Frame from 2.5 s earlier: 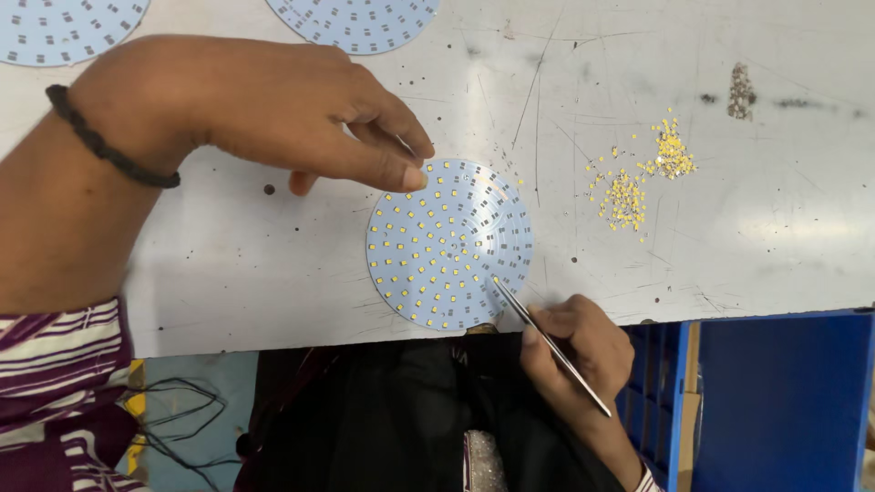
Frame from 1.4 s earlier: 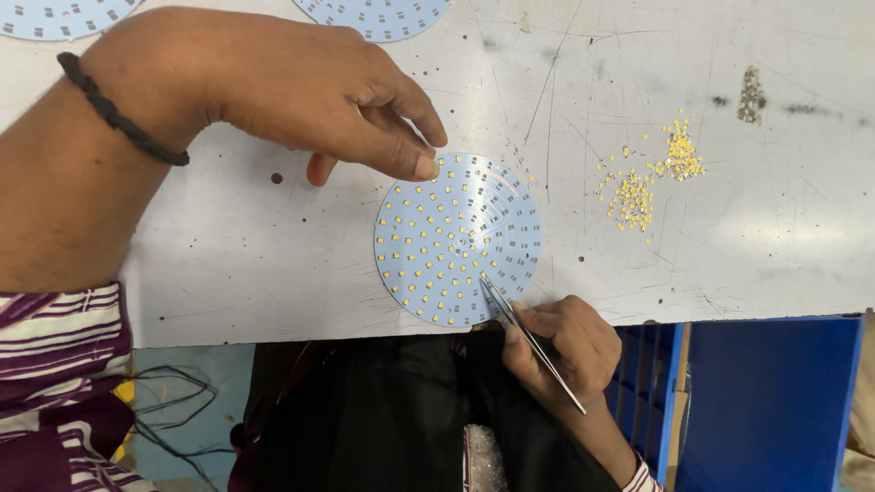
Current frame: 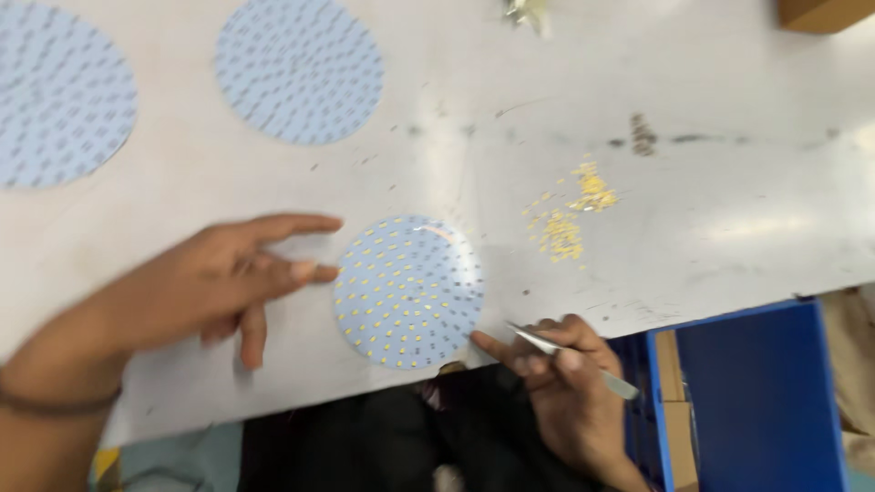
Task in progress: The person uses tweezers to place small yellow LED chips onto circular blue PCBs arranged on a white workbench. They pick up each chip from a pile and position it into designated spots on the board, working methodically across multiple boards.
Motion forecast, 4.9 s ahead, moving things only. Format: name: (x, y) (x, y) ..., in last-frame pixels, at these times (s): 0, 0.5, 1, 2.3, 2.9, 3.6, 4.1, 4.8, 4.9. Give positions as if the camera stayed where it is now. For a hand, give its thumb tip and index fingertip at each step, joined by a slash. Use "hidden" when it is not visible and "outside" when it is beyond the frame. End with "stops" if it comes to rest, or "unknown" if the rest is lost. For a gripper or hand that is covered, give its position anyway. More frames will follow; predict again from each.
metal tweezers: (571, 359) (572, 285) (572, 274) (507, 347) (580, 326) (564, 320) (490, 378) (565, 330) (557, 329)
round blue PCB with yellow LEDs: (409, 291) (405, 243) (402, 248) (403, 242) (381, 271) (380, 273) (385, 268) (380, 272) (381, 275)
left hand: (336, 249)/(355, 208) (379, 165)/(374, 135) (423, 202)/(413, 173) (422, 195)/(421, 157) (366, 217)/(356, 180) (360, 224)/(352, 186) (386, 214)/(368, 170) (361, 223)/(352, 183) (351, 224)/(344, 187)
right hand: (564, 352)/(548, 356) (552, 271)/(552, 265) (551, 257)/(560, 250) (484, 333)/(501, 323) (556, 305)/(564, 300) (543, 299)/(554, 294) (464, 357)/(480, 353) (532, 319)/(544, 318) (533, 310)/(548, 309)

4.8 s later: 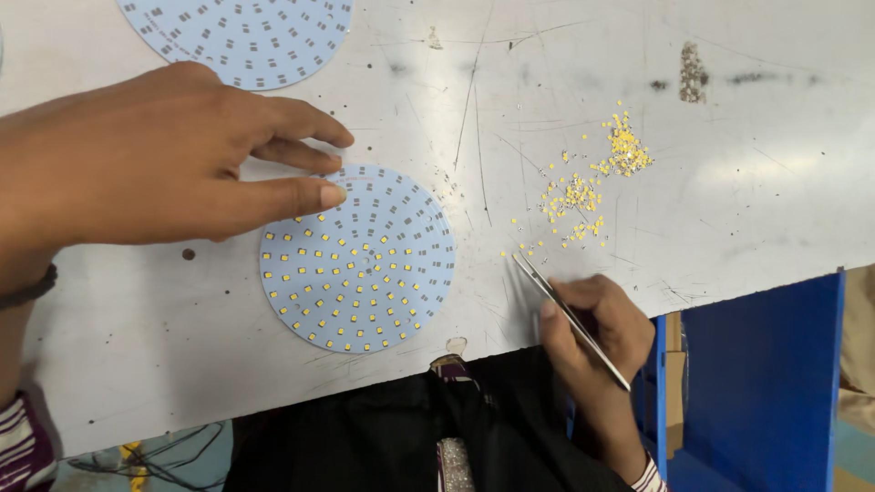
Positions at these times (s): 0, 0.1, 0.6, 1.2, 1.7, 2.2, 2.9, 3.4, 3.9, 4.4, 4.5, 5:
metal tweezers: (573, 321) (564, 319) (564, 319) (495, 376) (502, 372) (577, 322) (532, 339) (577, 341) (589, 302) (512, 349) (507, 351) (600, 318)
left hand: (328, 203)/(319, 146) (317, 203)/(311, 150) (323, 206)/(330, 145) (342, 200)/(334, 132) (344, 202)/(331, 133) (315, 201)/(314, 146) (334, 205)/(325, 137) (322, 209)/(327, 142) (319, 210)/(327, 144) (330, 202)/(328, 137) (331, 205)/(331, 137) (325, 214)/(326, 154)
right hand: (536, 307)/(550, 305) (537, 297)/(555, 296) (537, 293)/(556, 299) (466, 348)/(489, 351) (467, 348)/(484, 343) (550, 299)/(564, 299) (495, 330)/(511, 320) (531, 314)/(542, 308) (557, 286)/(571, 282) (473, 333)/(494, 324) (469, 336)/(488, 326) (571, 294)/(582, 290)

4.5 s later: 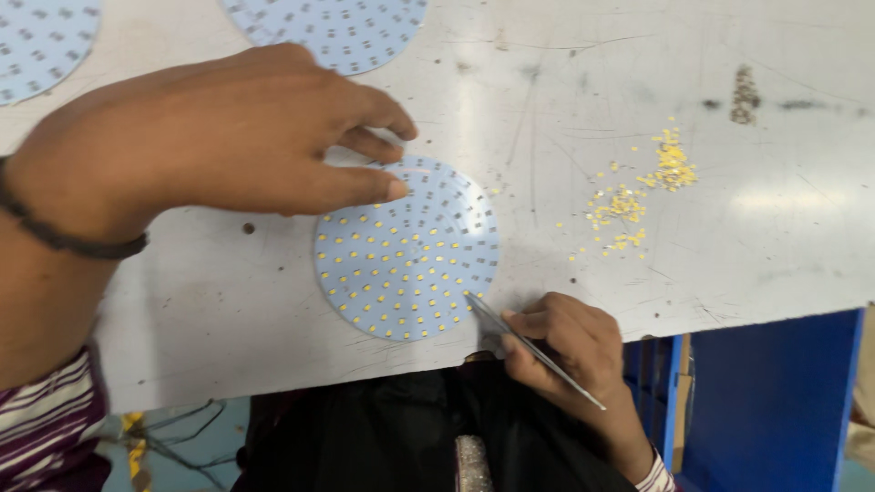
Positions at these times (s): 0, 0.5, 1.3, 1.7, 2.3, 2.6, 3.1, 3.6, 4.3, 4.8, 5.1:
metal tweezers: (537, 351) (630, 328) (607, 340) (557, 360) (639, 313) (633, 312) (736, 312) (569, 357) (657, 321) (648, 318) (580, 361)
round blue PCB with yellow LEDs: (406, 247) (402, 252) (417, 262) (425, 262) (416, 263) (415, 263) (407, 266) (433, 261) (425, 266) (424, 265) (433, 260)
left hand: (385, 190)/(385, 125) (374, 199)/(376, 142) (416, 224)/(432, 155) (423, 220)/(431, 158) (398, 217)/(404, 168) (402, 218)/(407, 169) (397, 219)/(404, 168) (428, 219)/(453, 153) (432, 228)/(451, 160) (426, 227)/(443, 162) (426, 223)/(454, 156)
right hand: (500, 334)/(520, 326) (602, 302)/(613, 299) (570, 320)/(583, 316) (519, 340)/(538, 334) (613, 292)/(622, 286) (605, 292)/(616, 282) (749, 301)/(729, 308) (539, 339)/(553, 332) (628, 298)/(634, 295) (624, 296)/(635, 292) (546, 345)/(561, 335)

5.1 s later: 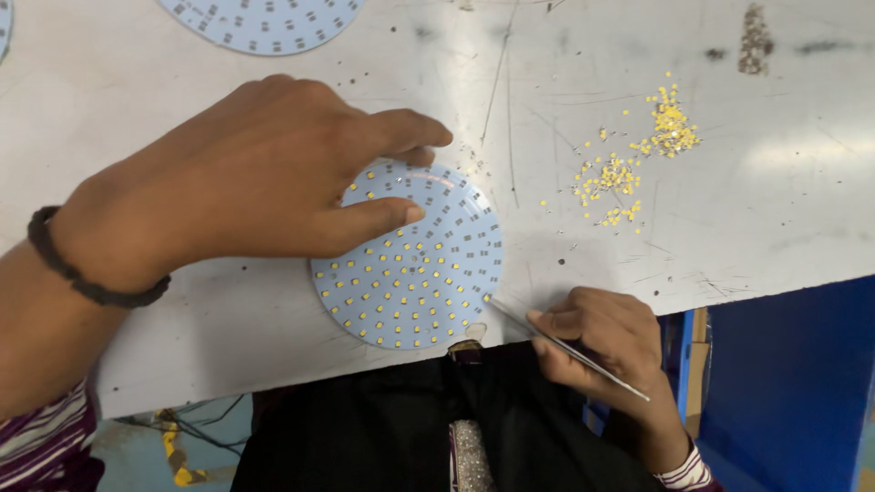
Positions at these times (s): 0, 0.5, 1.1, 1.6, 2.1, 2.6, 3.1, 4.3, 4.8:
metal tweezers: (570, 350) (554, 341) (641, 283) (642, 283) (571, 344) (640, 279) (605, 267) (705, 254) (660, 313)
left hand: (393, 216)/(424, 140) (417, 218)/(441, 141) (400, 221)/(416, 151) (398, 219)/(415, 152) (392, 216)/(405, 154) (392, 215)/(406, 160) (398, 217)/(416, 156) (392, 211)/(406, 156) (383, 210)/(396, 157)
right hand: (535, 334)/(550, 324) (519, 333)/(532, 318) (612, 258)/(624, 254) (617, 260)/(627, 252) (531, 331)/(549, 320) (605, 261)/(611, 255) (570, 253)/(585, 233) (691, 221)/(706, 222) (631, 280)/(645, 284)

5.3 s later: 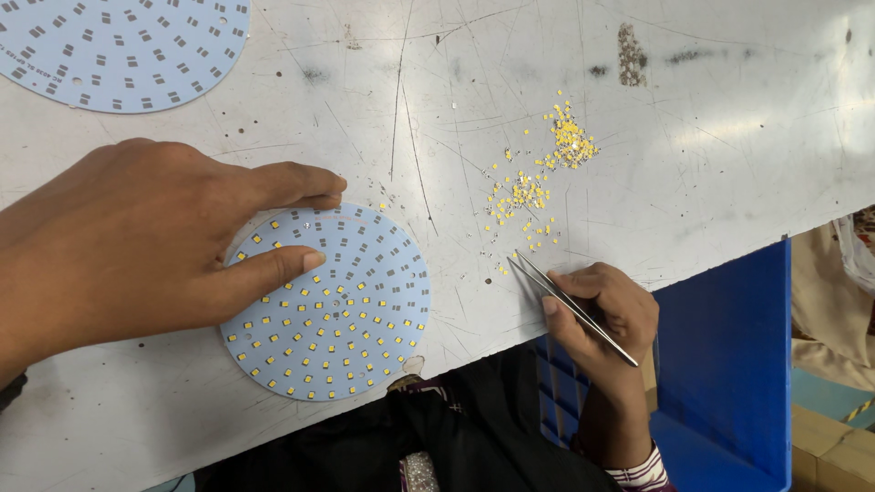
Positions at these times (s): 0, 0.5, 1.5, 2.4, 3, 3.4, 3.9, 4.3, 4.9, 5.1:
metal tweezers: (574, 309) (584, 308) (518, 357) (584, 318) (571, 313) (505, 363) (480, 386) (575, 329) (526, 372) (496, 379)
round blue PCB with yellow LEDs: (325, 302) (323, 302) (332, 299) (337, 297) (343, 295) stops
left hand: (300, 262)/(312, 201) (300, 262)/(312, 201) (303, 260)/(314, 196) (329, 261)/(354, 190) (316, 253)/(337, 160) (338, 258)/(364, 169) (347, 263)/(381, 170) (323, 256)/(351, 185) (340, 255)/(372, 175) (338, 245)/(367, 172)
right hand: (544, 294)/(562, 287) (554, 289)/(564, 280) (480, 351)/(495, 337) (551, 301)/(561, 292) (538, 295)/(551, 287) (470, 358)/(485, 344) (444, 366)/(461, 356) (546, 307)/(560, 302) (489, 353)/(507, 349) (461, 360)/(481, 356)

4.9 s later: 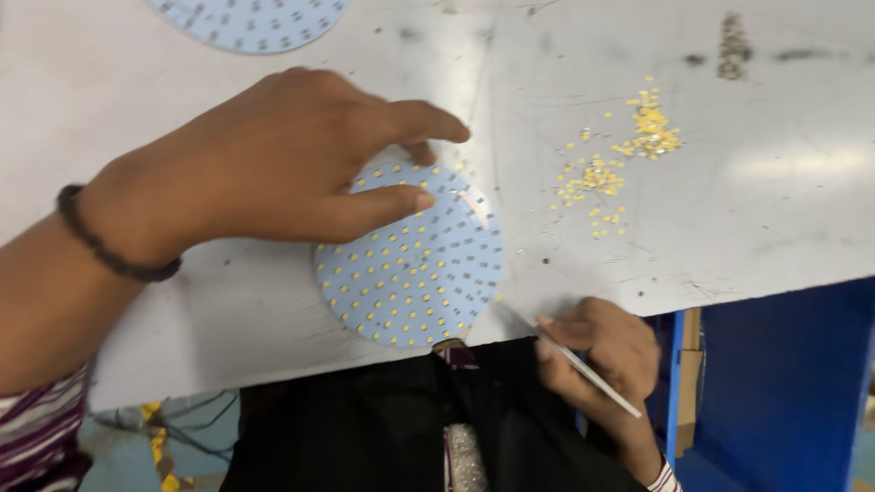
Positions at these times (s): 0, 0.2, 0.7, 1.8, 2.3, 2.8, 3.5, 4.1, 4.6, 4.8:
metal tweezers: (571, 358) (539, 360) (598, 356) (642, 294) (531, 379) (535, 383) (645, 307) (558, 355) (663, 315) (661, 302)
left hand: (411, 208)/(451, 136) (410, 200)/(445, 134) (402, 208)/(440, 139) (400, 209)/(429, 140) (393, 197)/(432, 133) (400, 208)/(438, 139) (385, 207)/(421, 142) (380, 202)/(422, 140) (392, 211)/(424, 143) (381, 208)/(414, 142)
right hand: (535, 334)/(554, 332) (505, 336)/(527, 335) (545, 318)/(564, 316) (619, 266)/(626, 264) (501, 353)/(519, 351) (508, 357)/(525, 354) (623, 282)/(633, 280) (520, 338)/(546, 331) (634, 283)/(646, 284) (638, 277)/(650, 274)

